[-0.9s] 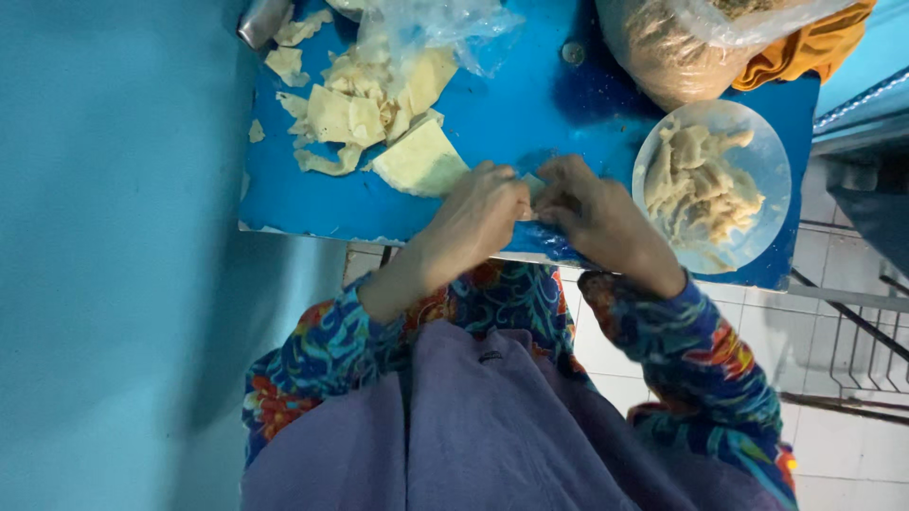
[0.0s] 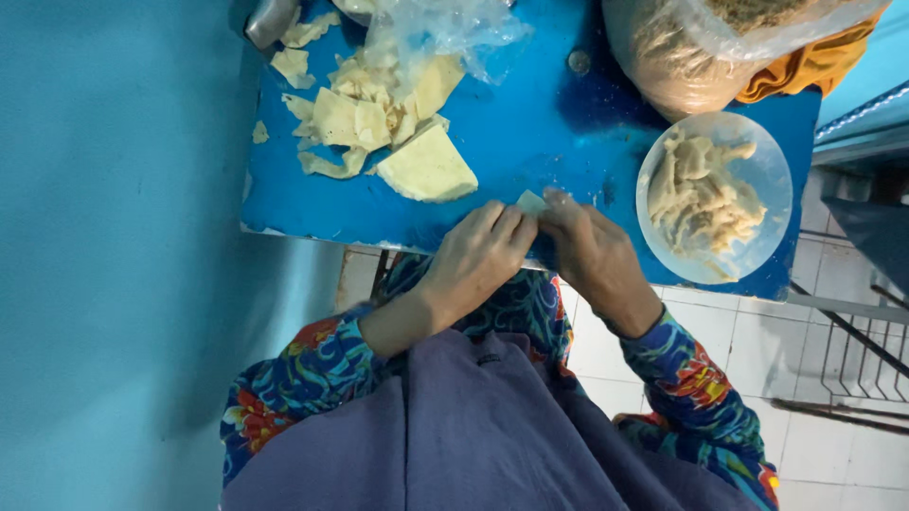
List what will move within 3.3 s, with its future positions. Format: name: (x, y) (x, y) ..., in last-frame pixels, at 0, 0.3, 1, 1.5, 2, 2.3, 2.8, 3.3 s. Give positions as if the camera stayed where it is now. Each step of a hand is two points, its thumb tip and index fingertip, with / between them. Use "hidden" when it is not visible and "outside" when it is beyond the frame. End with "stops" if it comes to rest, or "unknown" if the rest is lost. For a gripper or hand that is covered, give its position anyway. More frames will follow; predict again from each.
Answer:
pale triangular pastry wrapper: (429, 166) (429, 166) (440, 164) (428, 158) (527, 204) (540, 209) stops
left hand: (514, 237)/(521, 218) (529, 225)/(525, 176) (437, 190)/(433, 178) (428, 178)/(417, 146) (433, 181)/(423, 153) (500, 230)/(509, 212) (494, 230)/(510, 224) (494, 228)/(510, 222)
right hand: (555, 234)/(551, 195) (551, 236)/(543, 175) (514, 162)/(540, 74) (456, 164)/(452, 94) (569, 217)/(561, 179) (590, 217)/(573, 182) (576, 199)/(555, 154) (617, 218)/(585, 199)

